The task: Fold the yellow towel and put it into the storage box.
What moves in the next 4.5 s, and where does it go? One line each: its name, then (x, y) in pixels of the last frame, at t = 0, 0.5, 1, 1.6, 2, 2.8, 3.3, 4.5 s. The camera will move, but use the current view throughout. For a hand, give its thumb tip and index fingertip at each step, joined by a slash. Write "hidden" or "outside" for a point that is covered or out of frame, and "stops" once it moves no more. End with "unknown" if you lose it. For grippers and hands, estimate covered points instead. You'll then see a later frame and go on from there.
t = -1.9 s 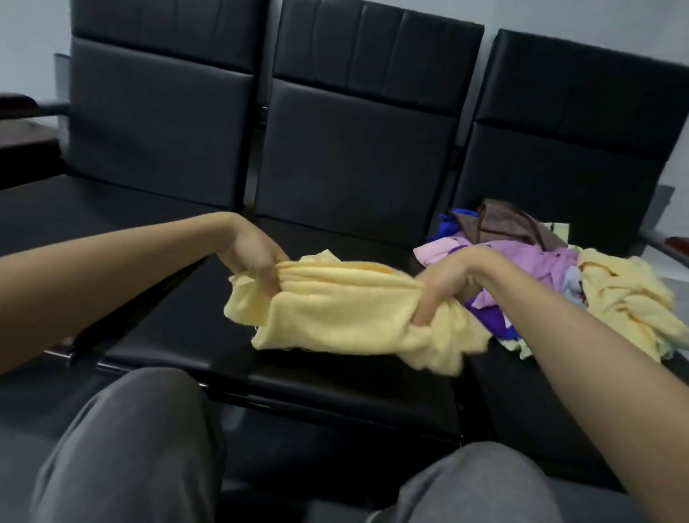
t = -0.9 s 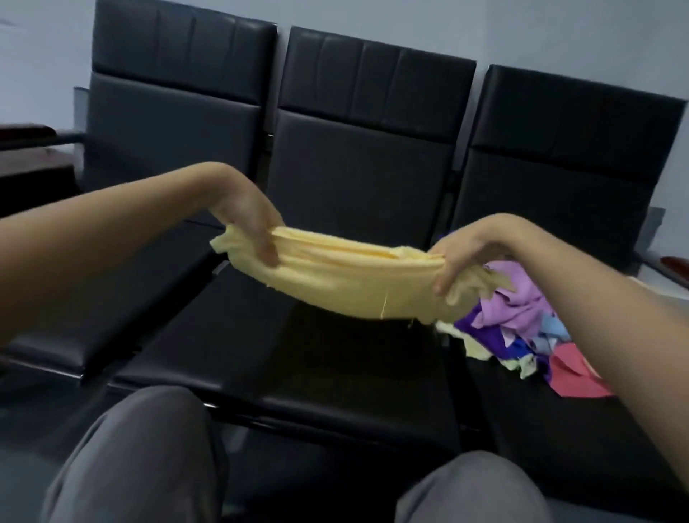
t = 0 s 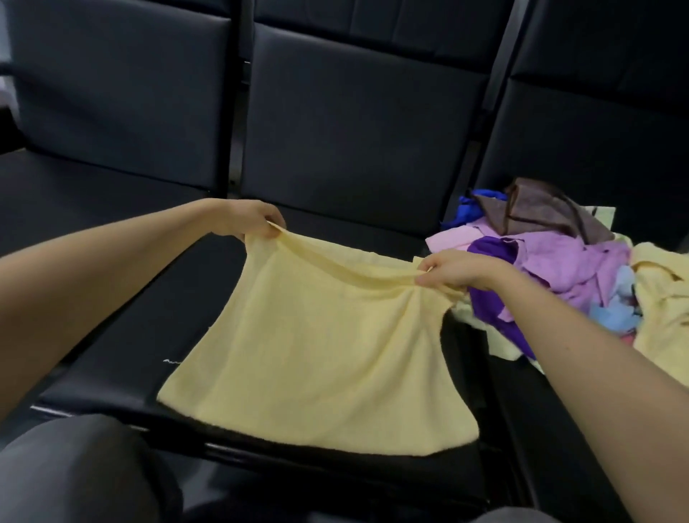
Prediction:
yellow towel: (328, 345) (335, 344) (334, 344) (335, 325) (342, 304) (338, 306) (345, 267) (322, 291)
left hand: (277, 234)/(283, 235) (297, 230)/(301, 226) (292, 245)/(288, 245) (270, 211)/(267, 217) (259, 178)/(250, 178) (247, 200)/(241, 202) (261, 139)/(263, 142) (234, 226)/(231, 221)
right hand: (412, 278)/(414, 280) (406, 263)/(403, 251) (419, 291)/(427, 289) (447, 261)/(446, 273) (465, 217)/(445, 213) (452, 237)/(453, 238) (467, 191)/(459, 173) (429, 270)/(426, 262)

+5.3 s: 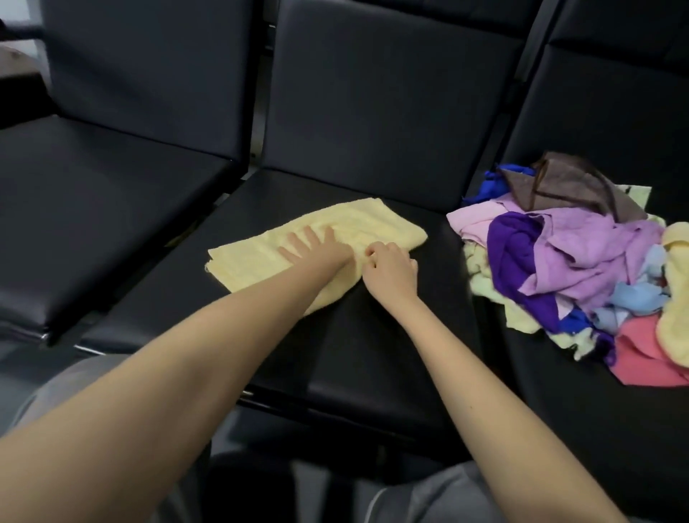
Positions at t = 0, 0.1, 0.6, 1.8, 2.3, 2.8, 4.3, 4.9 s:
yellow towel: (318, 250) (333, 267) (359, 281) (362, 279) (360, 288) (367, 298) outside outside
left hand: (341, 246)/(327, 227) (360, 254)/(346, 236) (290, 269)/(318, 256) (338, 254)/(329, 249) (320, 255)/(314, 262) (359, 272)/(344, 270) outside outside
right hand: (373, 258)/(367, 248) (372, 269)/(367, 256) (414, 298)/(400, 274) (401, 273)/(405, 272) (401, 284)/(407, 284) (395, 273)/(415, 281) outside outside

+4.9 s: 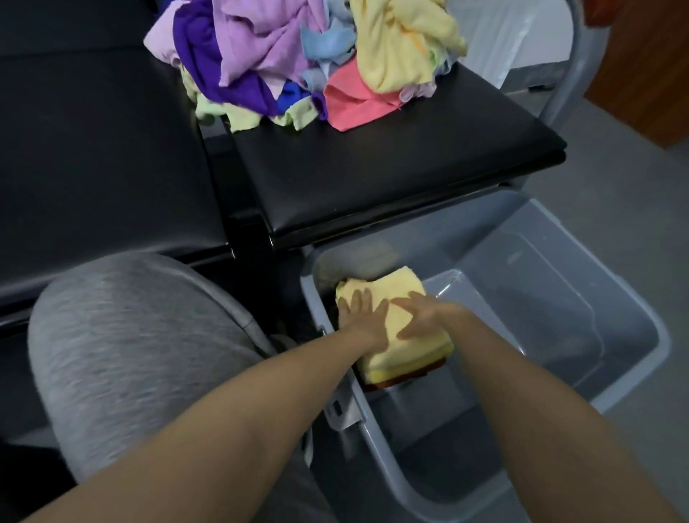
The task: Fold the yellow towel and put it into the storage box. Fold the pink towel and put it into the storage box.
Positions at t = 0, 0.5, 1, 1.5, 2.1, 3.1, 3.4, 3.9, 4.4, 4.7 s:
yellow towel: (393, 321) (391, 336) (382, 308) (382, 308) (382, 308) (382, 308) hidden hidden hidden hidden
pink towel: (264, 32) (264, 32) (264, 32) (262, 3) outside outside (7, 114) outside (2, 145) outside
left hand: (377, 336)/(381, 292) (385, 335)/(373, 319) (396, 191)/(402, 204) (276, 58)/(267, 37) outside outside outside outside outside/(1, 122) (7, 149)/outside
right hand: (395, 331)/(396, 292) (394, 317)/(393, 307) (395, 165)/(401, 191) (334, 110)/(324, 112) (341, 108)/(331, 110) outside (36, 103)/(73, 48) (28, 122)/(4, 115) outside outside/(3, 135)

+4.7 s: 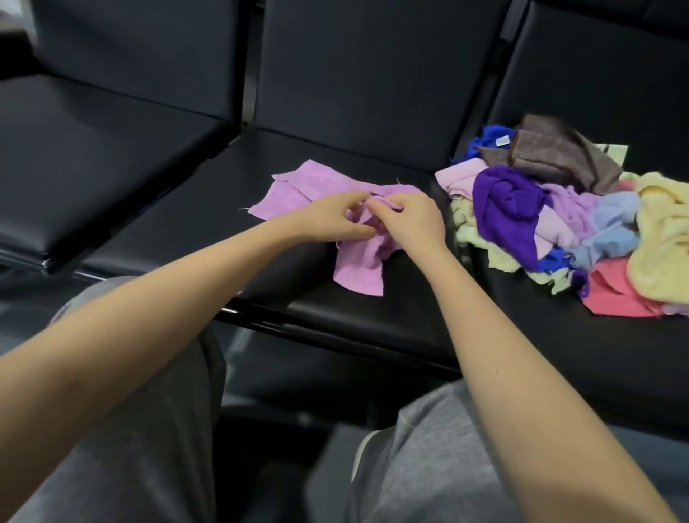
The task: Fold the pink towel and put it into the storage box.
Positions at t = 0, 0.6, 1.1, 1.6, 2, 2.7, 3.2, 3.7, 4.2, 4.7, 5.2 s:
pink towel: (350, 213) (353, 232) (353, 239) (349, 242) (353, 221) (359, 232) (364, 202) (360, 223) (363, 230) (353, 228) (348, 240)
left hand: (371, 228)/(374, 213) (341, 201)/(329, 208) (347, 212)/(340, 208) (267, 235)/(274, 241) (301, 149)/(316, 147) (315, 254)/(323, 233) (296, 167)/(302, 161) (319, 198)/(305, 177) (327, 191)/(328, 171) (304, 175)/(316, 135) (343, 198)/(344, 172)
right hand: (373, 198)/(381, 223) (413, 190)/(418, 196) (387, 208)/(366, 200) (381, 289)/(392, 287) (416, 230)/(404, 233) (349, 310)/(347, 283) (442, 175)/(437, 177) (471, 209)/(471, 199) (298, 263)/(280, 248) (328, 213)/(315, 215) (341, 207)/(339, 216)

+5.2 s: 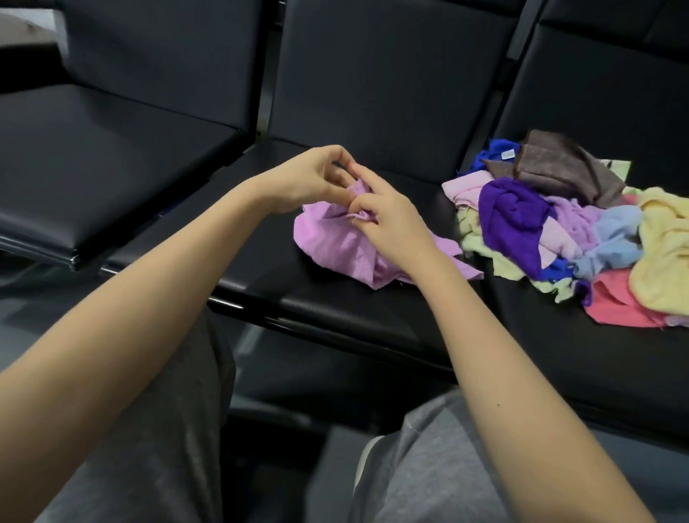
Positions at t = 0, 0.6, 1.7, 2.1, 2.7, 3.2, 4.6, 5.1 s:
pink towel: (361, 243) (385, 239) (408, 203) (447, 199) (437, 255) (444, 251) (405, 184) outside
left hand: (356, 203)/(358, 179) (341, 225)/(340, 215) (377, 133)/(345, 145) (365, 156)/(354, 156) (396, 284)/(407, 278) (370, 238)/(355, 240) (300, 79)/(302, 95) outside
right hand: (354, 213)/(352, 221) (402, 191)/(403, 196) (492, 167)/(486, 166) (568, 51)/(551, 49) (530, 237)/(520, 240) (556, 203)/(545, 204) (517, 98)/(513, 95) outside

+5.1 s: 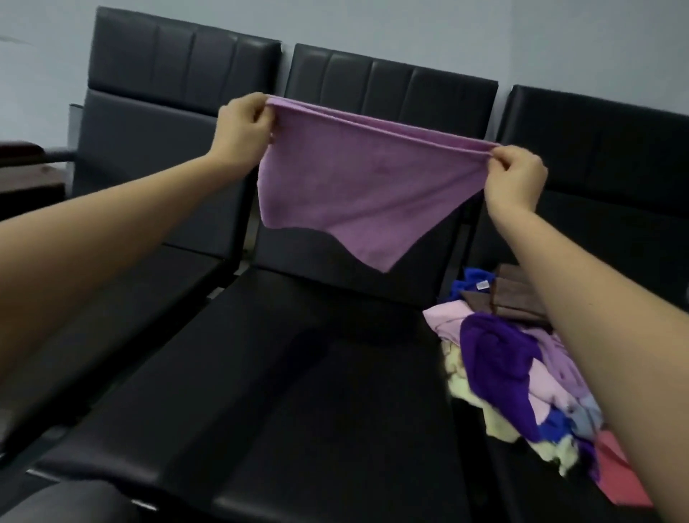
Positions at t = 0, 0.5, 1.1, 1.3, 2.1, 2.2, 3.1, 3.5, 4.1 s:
pink towel: (366, 178) (330, 388) (324, 380) (331, 377) (315, 379) (313, 380) (312, 386) (311, 374) (323, 395)
left hand: (264, 108)/(279, 119) (196, 355)/(193, 359) (279, 332)/(285, 310) (324, 389)/(341, 369) (262, 375)/(291, 365) (245, 381)/(286, 370) (289, 366)/(295, 371) (268, 351)/(268, 353) (304, 369)/(290, 365)
right hand: (499, 155)/(491, 145) (458, 373)/(442, 365) (410, 347)/(412, 334) (400, 357)/(395, 351) (374, 428)/(356, 391) (372, 439)/(352, 393) (356, 354)/(354, 364) (356, 367)/(358, 345) (347, 362)/(349, 372)

